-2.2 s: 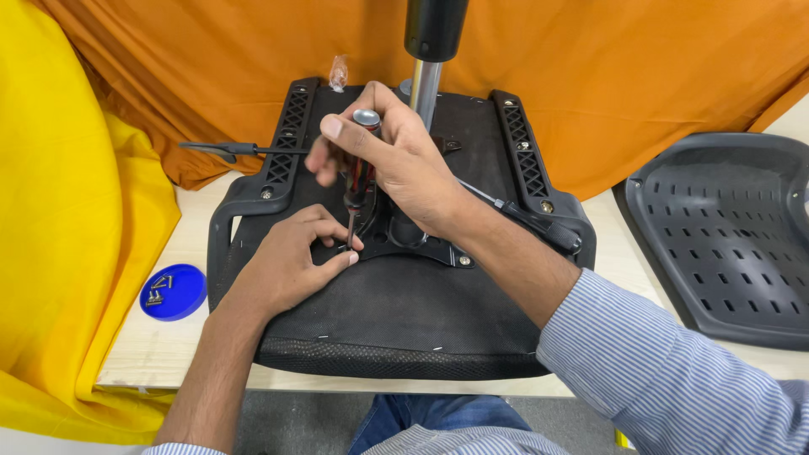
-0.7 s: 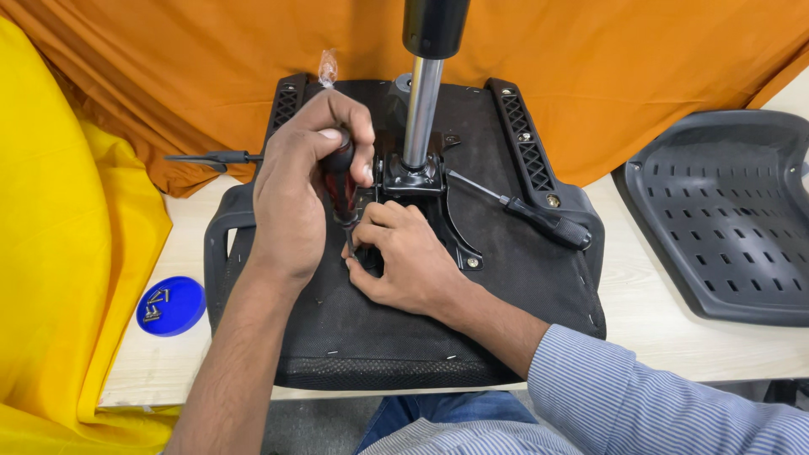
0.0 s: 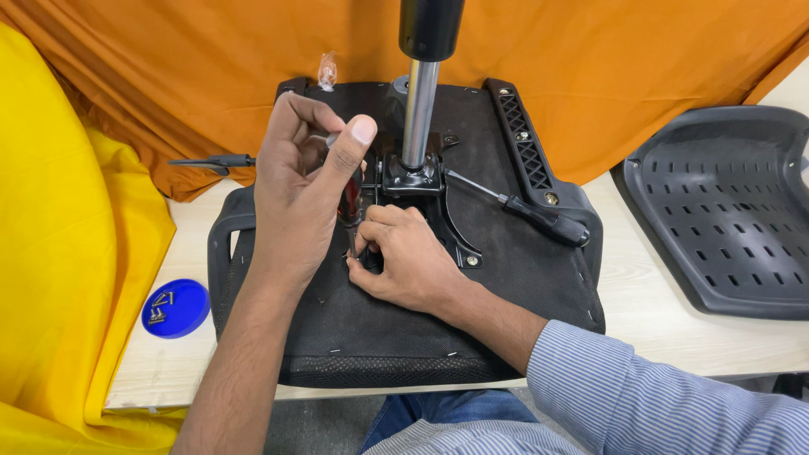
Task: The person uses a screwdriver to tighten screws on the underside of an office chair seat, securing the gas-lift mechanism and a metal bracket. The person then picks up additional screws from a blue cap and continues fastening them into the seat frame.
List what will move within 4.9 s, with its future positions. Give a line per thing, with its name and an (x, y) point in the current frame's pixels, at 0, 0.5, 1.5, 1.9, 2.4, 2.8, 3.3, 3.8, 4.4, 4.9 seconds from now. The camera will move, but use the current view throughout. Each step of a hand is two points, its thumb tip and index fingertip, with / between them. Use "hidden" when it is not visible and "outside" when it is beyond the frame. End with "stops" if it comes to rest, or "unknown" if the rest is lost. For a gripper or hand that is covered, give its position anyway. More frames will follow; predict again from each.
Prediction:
red and black screwdriver: (350, 196) (350, 198) (360, 190) (377, 195) (350, 179) (364, 165) (363, 178) (364, 186) (353, 199) (378, 194)
left hand: (361, 129)/(339, 138) (314, 109)/(373, 145) (357, 120)/(364, 138) (355, 122)/(405, 160) (324, 101)/(364, 134) (332, 93)/(381, 111) (361, 114)/(388, 127) (382, 138)/(365, 137) (306, 129)/(377, 162) (361, 87)/(408, 179)

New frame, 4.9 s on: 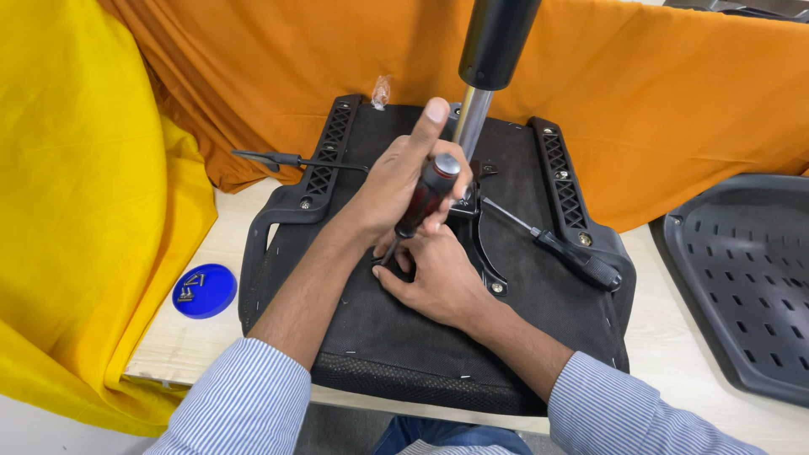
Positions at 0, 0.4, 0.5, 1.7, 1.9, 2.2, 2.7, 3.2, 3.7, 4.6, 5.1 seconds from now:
red and black screwdriver: (421, 207) (412, 193) (413, 206) (412, 174) (412, 169) (422, 159) (405, 177) (423, 215) (395, 220) (391, 211) (392, 195)
left hand: (422, 111)/(449, 198) (390, 103)/(444, 145) (430, 153)/(445, 153) (460, 130)/(456, 141) (435, 122)/(427, 112) (400, 102)/(442, 140) (388, 106)/(424, 149) (394, 190)/(418, 233) (369, 256)/(380, 226) (381, 278)/(376, 259) (378, 278)/(374, 247)
right hand: (380, 273)/(395, 262) (375, 272)/(387, 267) (372, 272)/(403, 273) (378, 253)/(385, 230) (374, 255)/(380, 233) (376, 266)/(392, 258) (378, 277)/(386, 240) (432, 231)/(410, 208) (395, 218)/(398, 201) (376, 207)/(386, 188) (389, 166)/(409, 163)

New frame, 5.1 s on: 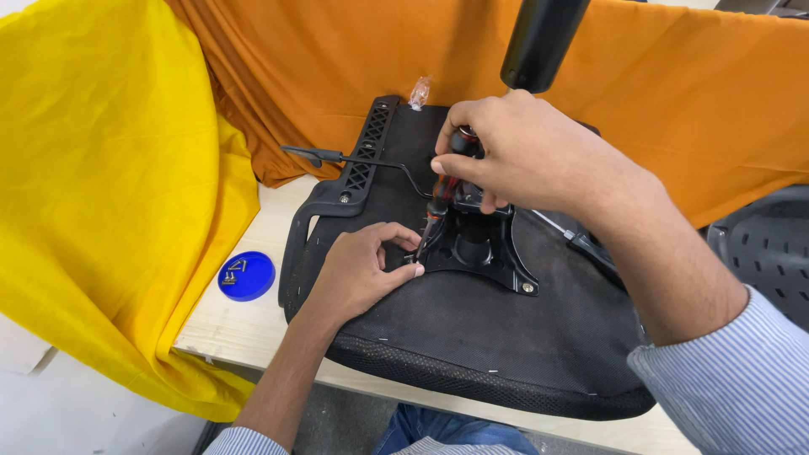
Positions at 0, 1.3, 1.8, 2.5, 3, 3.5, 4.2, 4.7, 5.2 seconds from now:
red and black screwdriver: (444, 192) (418, 215) (444, 199) (504, 215) (479, 206) (499, 196) (446, 209) (440, 199) (433, 189)
left hand: (419, 274)/(416, 244) (427, 225)/(403, 155) (465, 172)/(467, 144) (537, 159)/(525, 188) (499, 128)/(488, 185) (563, 175)/(506, 190) (479, 160)/(478, 138) (506, 133)/(543, 122) (435, 149)/(410, 130)
right hand: (444, 164)/(461, 163) (399, 194)/(414, 181) (472, 195)/(430, 196) (432, 270)/(442, 256) (425, 270)/(434, 265) (436, 268)/(442, 266) (415, 263)/(409, 255) (420, 263)/(427, 250) (420, 262)/(413, 255)

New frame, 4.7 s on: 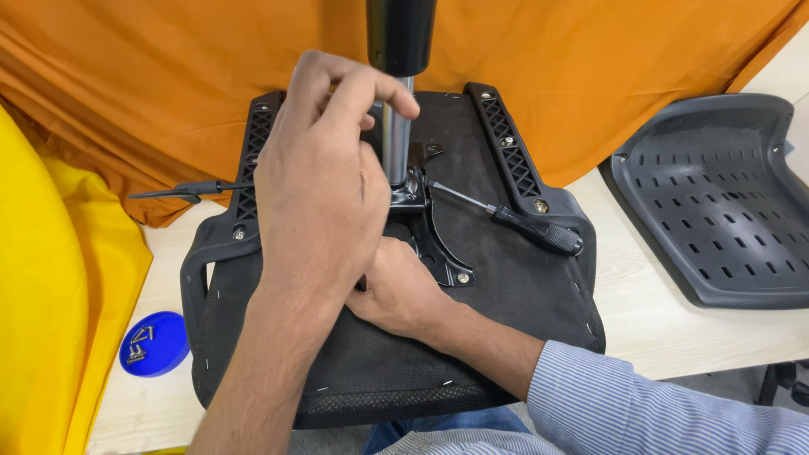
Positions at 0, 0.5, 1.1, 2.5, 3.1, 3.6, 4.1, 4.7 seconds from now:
red and black screwdriver: (314, 230) (303, 220) (323, 218) hidden (364, 220) (359, 228) (325, 213) (272, 224)
left hand: (365, 132)/(403, 111) (289, 171)/(246, 156) (357, 117)/(360, 115) (459, 179)/(448, 180) (447, 115)/(459, 131) (431, 109)/(436, 116) (359, 109)/(340, 93) (188, 154)/(238, 158)
right hand: (336, 284)/(340, 267) (333, 287)/(323, 280) (339, 282)/(336, 280) (341, 301)/(341, 267) (334, 288)/(330, 286) (332, 285)/(330, 282) (332, 290)/(320, 278) (319, 293)/(324, 282)

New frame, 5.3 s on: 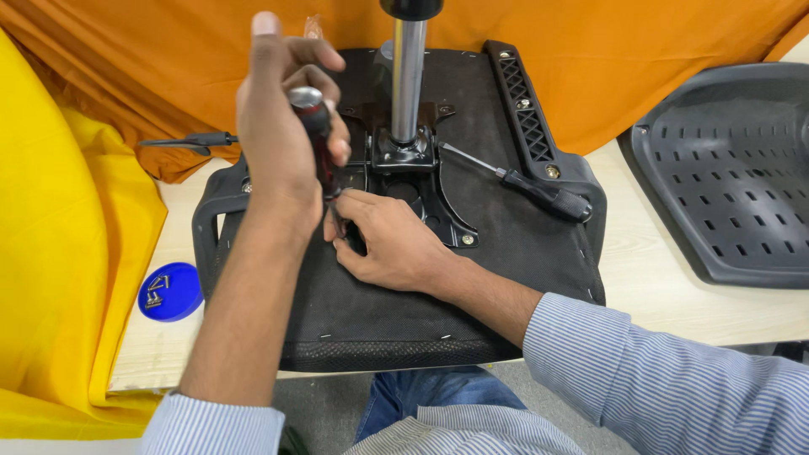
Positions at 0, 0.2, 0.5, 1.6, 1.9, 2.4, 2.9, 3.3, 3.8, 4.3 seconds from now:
red and black screwdriver: (322, 162) (303, 158) (326, 154) hidden hidden (293, 173) (378, 159) (333, 157) (336, 157) (340, 157)
left hand: (259, 27)/(334, 76) (229, 22)/(315, 71) (269, 60)/(310, 85) (412, 69)/(421, 107) (394, 45)/(407, 96) (275, 13)/(322, 73) (397, 90)/(395, 128) outside/(405, 61) (319, 104)/(393, 134) (283, 28)/(362, 121)
right hand: (339, 246)/(339, 232) (336, 246)/(338, 235) (343, 236)/(346, 225) (342, 236)/(349, 197) (335, 243)/(346, 225) (333, 247)/(324, 230) (334, 240)/(337, 221) (340, 249)/(336, 229) (327, 252)/(330, 222) (333, 243)/(336, 225)

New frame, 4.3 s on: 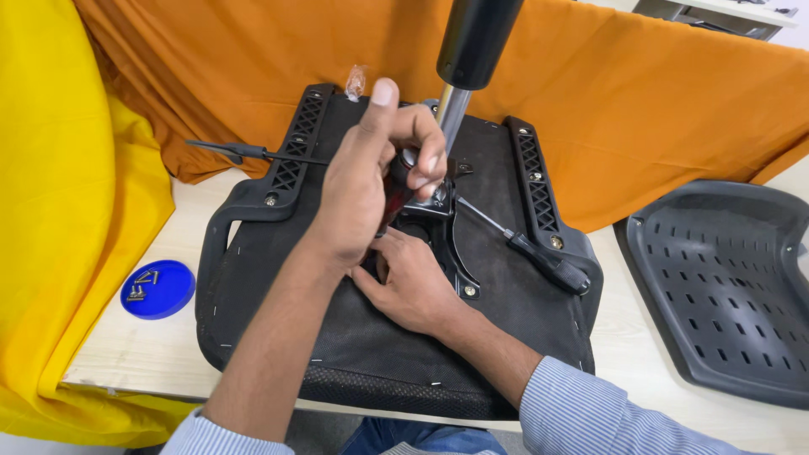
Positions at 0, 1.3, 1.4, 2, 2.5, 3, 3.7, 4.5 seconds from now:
red and black screwdriver: (396, 200) (382, 179) (380, 181) (365, 192) (387, 176) (371, 207) (375, 240) hidden
left hand: (378, 92)/(419, 173) (436, 130)/(465, 131) (391, 122)/(430, 125) (408, 132)/(443, 119) (424, 129)/(437, 135) (427, 129)/(443, 140) (473, 159)/(493, 178) (457, 96)/(474, 103)
right hand: (352, 270)/(358, 255) (346, 273)/(346, 261) (348, 274)/(350, 259) (346, 269)/(345, 258) (354, 274)/(358, 264) (347, 276)/(350, 271) (342, 279)/(342, 272) (342, 279)/(357, 276)

